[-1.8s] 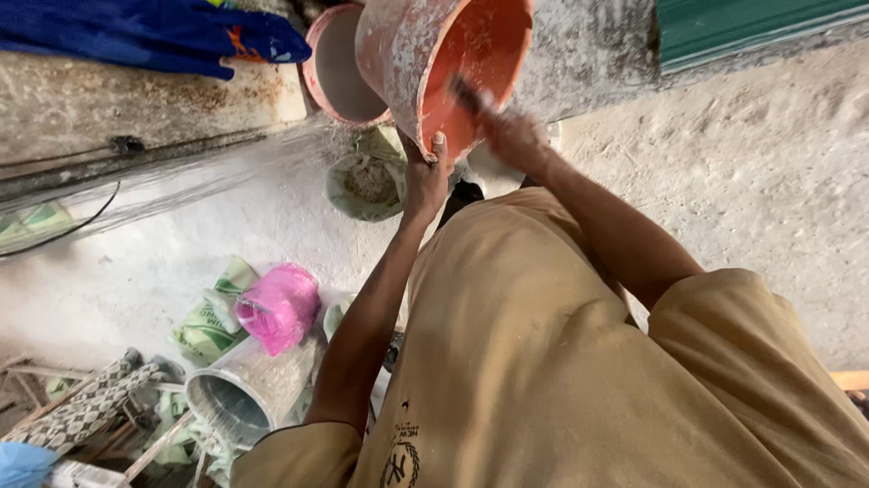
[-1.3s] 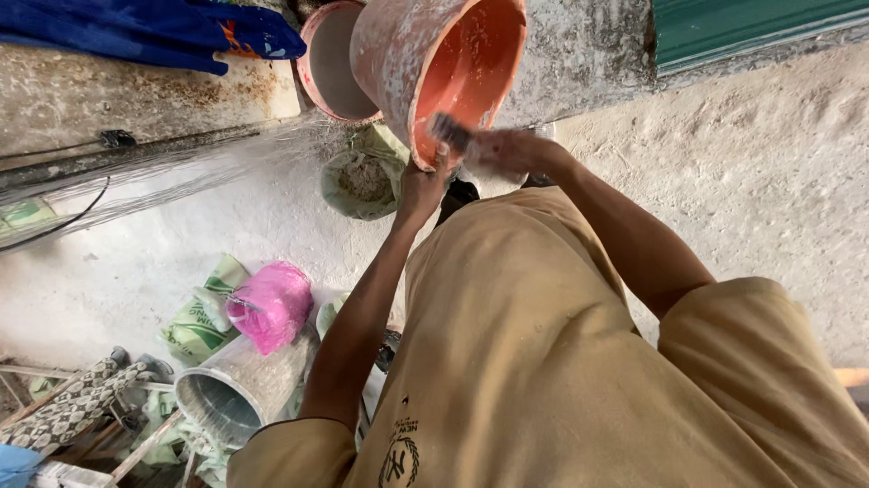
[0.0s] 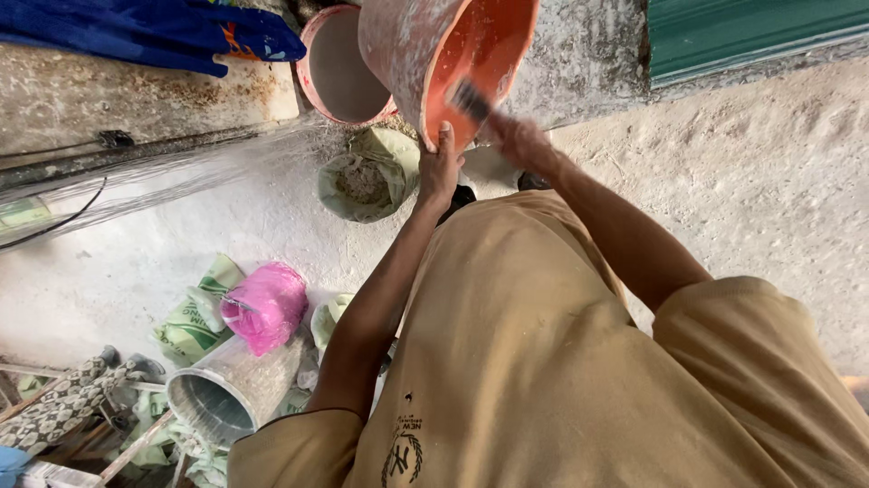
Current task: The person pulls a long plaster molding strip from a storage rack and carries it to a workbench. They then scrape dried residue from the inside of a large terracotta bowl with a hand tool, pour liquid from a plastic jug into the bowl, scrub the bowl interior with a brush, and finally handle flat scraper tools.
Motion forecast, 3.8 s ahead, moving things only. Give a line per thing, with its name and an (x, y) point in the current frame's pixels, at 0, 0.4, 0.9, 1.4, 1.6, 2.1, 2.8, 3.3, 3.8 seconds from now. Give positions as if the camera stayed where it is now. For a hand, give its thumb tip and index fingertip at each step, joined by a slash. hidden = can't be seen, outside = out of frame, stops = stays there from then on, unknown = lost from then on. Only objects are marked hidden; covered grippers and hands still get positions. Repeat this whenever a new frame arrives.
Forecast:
terracotta-colored plastic bucket: (451, 62) (449, 61) (446, 71) (407, 64) (403, 65) (459, 64) (500, 33) (496, 22) (500, 28)
small dark-handled brush: (478, 106) (485, 122) (530, 90) (521, 54) (519, 54) (474, 74) (487, 38) (481, 40) (515, 73)
left hand: (440, 128)/(424, 126) (436, 133)/(420, 126) (443, 134)/(423, 123) (397, 134)/(411, 129) (391, 138)/(409, 134) (410, 128)/(390, 105) (449, 114)/(456, 124) (449, 85)/(416, 70) (428, 81)/(405, 63)
right hand: (505, 121)/(496, 95) (516, 132)/(512, 107) (535, 123)/(533, 117) (530, 91)/(529, 85) (533, 80)/(523, 71) (493, 84)/(473, 58) (482, 77)/(481, 57) (513, 69)/(520, 64) (540, 84)/(540, 81)

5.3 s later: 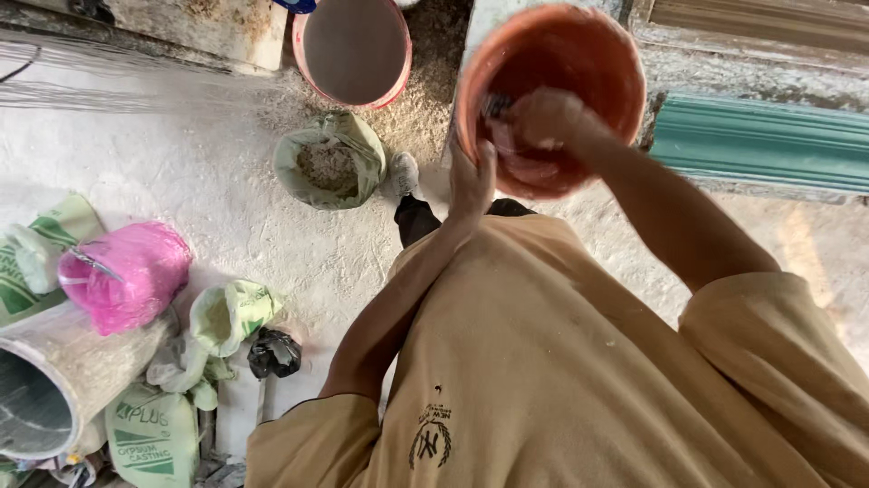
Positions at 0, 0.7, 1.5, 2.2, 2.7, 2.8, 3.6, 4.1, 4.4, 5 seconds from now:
terracotta-colored plastic bucket: (550, 100) (555, 115) (546, 120) (545, 121) (547, 117) (552, 113) (549, 114) (350, 75) (292, 116) (303, 125)
small dark-handled brush: (500, 107) (524, 108) (502, 109) (524, 161) (535, 106) (502, 106) (526, 106) (471, 90) (470, 98) (494, 120)
left hand: (481, 124)/(456, 103) (490, 135)/(465, 116) (471, 133)/(446, 113) (469, 132)/(448, 114) (479, 138)/(461, 115) (478, 133)/(459, 113) (481, 141)/(466, 125) (322, 141)/(307, 131) (287, 178)/(266, 173) (299, 187)/(295, 181)
right hand: (517, 129)/(520, 127) (539, 142)/(548, 138) (539, 156)/(534, 153) (530, 154)/(528, 155) (516, 131)/(519, 130) (504, 140)/(506, 138) (534, 132)/(538, 127) (493, 117)/(483, 92) (492, 111)/(478, 97) (505, 125)/(525, 132)

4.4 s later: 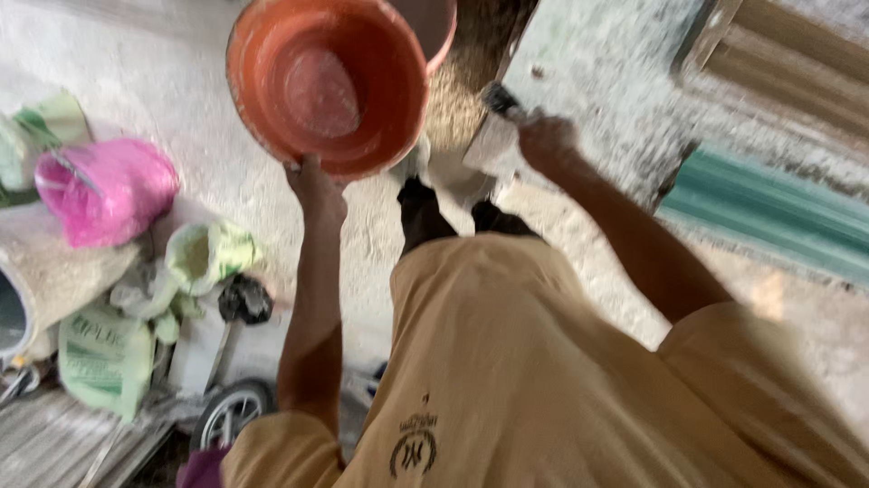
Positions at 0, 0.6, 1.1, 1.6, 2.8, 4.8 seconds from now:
terracotta-colored plastic bucket: (329, 84) (332, 95) (229, 127) (221, 122) outside (541, 41)
small dark-handled brush: (509, 107) (517, 135) (289, 105) (261, 112) outside hidden
left hand: (311, 146)/(289, 135) (320, 157)/(316, 148) (228, 179)/(213, 177) (213, 171)/(206, 167) (507, 69)/(494, 56) (479, 139)/(453, 121)
right hand: (528, 126)/(518, 108) (537, 143)/(554, 154) (376, 116)/(373, 113) (373, 82)/(369, 84) (833, 88)/outside outside

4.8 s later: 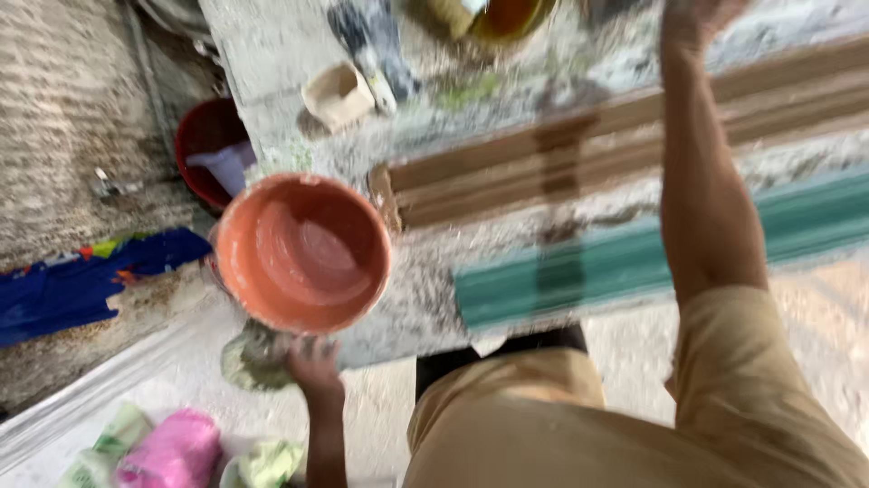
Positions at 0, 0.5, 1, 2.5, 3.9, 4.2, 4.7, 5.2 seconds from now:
translucent plastic jug: hidden hidden outside (672, 31) outside outside (673, 18) (720, 51)
small jug cap: hidden hidden hidden (503, 202) (466, 244) (489, 175) (538, 24) (554, 62)
left hand: (296, 347)/(289, 333) (444, 326)/(418, 320) (740, 26)/outside (510, 183)/(505, 215) (477, 237)/(475, 232) (492, 163)/(493, 185) (550, 31)/(542, 25) (564, 72)/(555, 69)

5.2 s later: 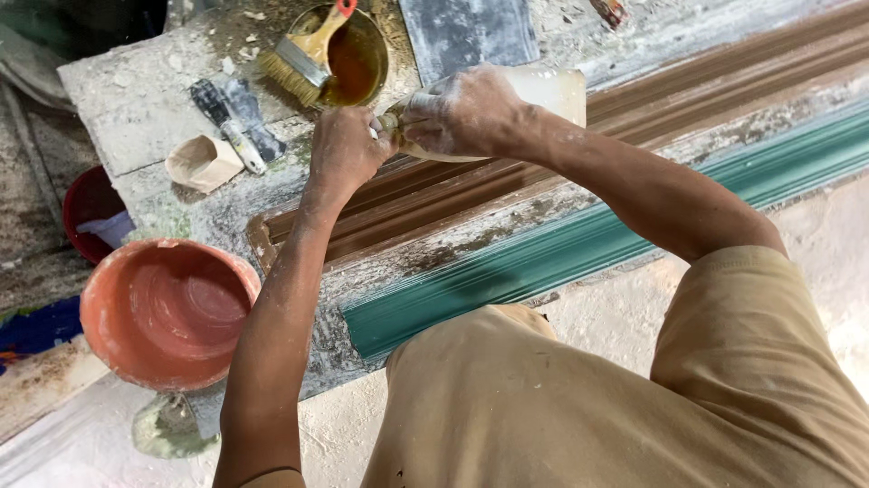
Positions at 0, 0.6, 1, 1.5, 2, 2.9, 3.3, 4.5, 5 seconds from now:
translucent plastic jug: (492, 115) (489, 124) (470, 113) (468, 82) (460, 74) (457, 66) (460, 60) (457, 84) (474, 92)
small jug cap: (376, 127) (386, 125) (366, 108) (352, 137) (344, 151) (343, 152) (343, 149) (369, 89) (386, 111)
left hand: (385, 134)/(379, 132) (399, 133)/(386, 139) (389, 110)/(379, 94) (367, 133)/(351, 124) (355, 149)/(341, 140) (353, 150)/(341, 141) (355, 146)/(337, 138) (379, 90)/(369, 86) (394, 122)/(379, 105)
right hand: (422, 143)/(412, 114) (438, 130)/(430, 107) (432, 96)/(427, 86) (405, 39)/(406, 23) (381, 39)/(386, 22) (373, 38)/(378, 15) (397, 29)/(389, 19) (423, 86)/(418, 74) (431, 106)/(433, 96)

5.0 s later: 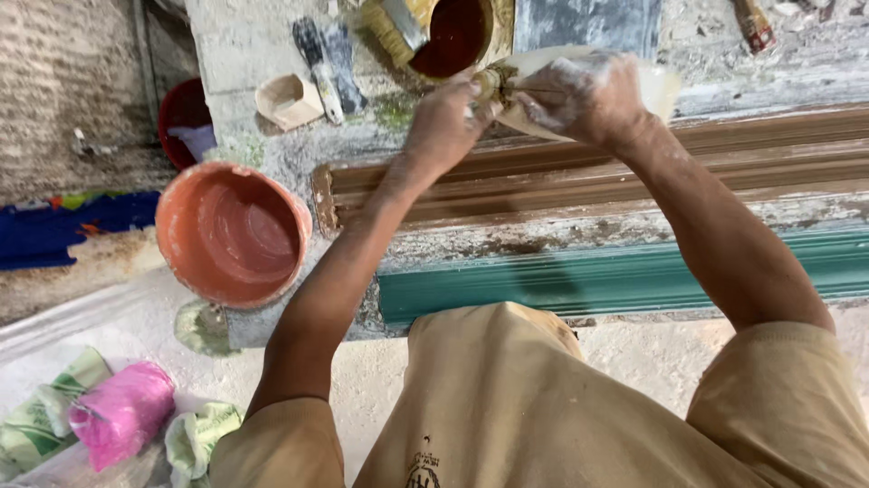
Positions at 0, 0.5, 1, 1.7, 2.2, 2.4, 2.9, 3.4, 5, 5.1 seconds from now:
translucent plastic jug: (581, 92) (515, 98) (503, 97) (505, 97) (525, 94) (537, 94) (533, 94) (535, 91) hidden (613, 10)
small jug cap: (479, 92) (443, 58) (446, 63) (457, 68) (478, 77) (493, 80) (498, 80) (499, 77) hidden hidden
flat gray-blue scraper plate: (592, 24) (592, 24) (592, 24) (592, 24) (592, 24) (592, 24) (615, 47) (725, 43) (757, 23) (757, 23)
flat gray-blue scraper plate: hidden hidden hidden hidden hidden hidden (592, 18) (592, 18) (552, 11) (554, 16)
left hand: (484, 105)/(474, 84) (456, 79)/(450, 37) (469, 69)/(435, 41) (457, 90)/(451, 71) (487, 91)/(491, 63) (505, 83)/(496, 62) (500, 89)/(509, 68) (514, 88)/(514, 45) (581, 12)/(562, 4) (588, 34)/(567, 12)
right hand: (529, 97)/(534, 87) (509, 84)/(521, 79) (501, 99)/(516, 80) (502, 97)/(514, 83) (547, 92)/(552, 77) (571, 91)/(570, 83) (616, 46)/(639, 53) (734, 30)/(740, 22) unknown

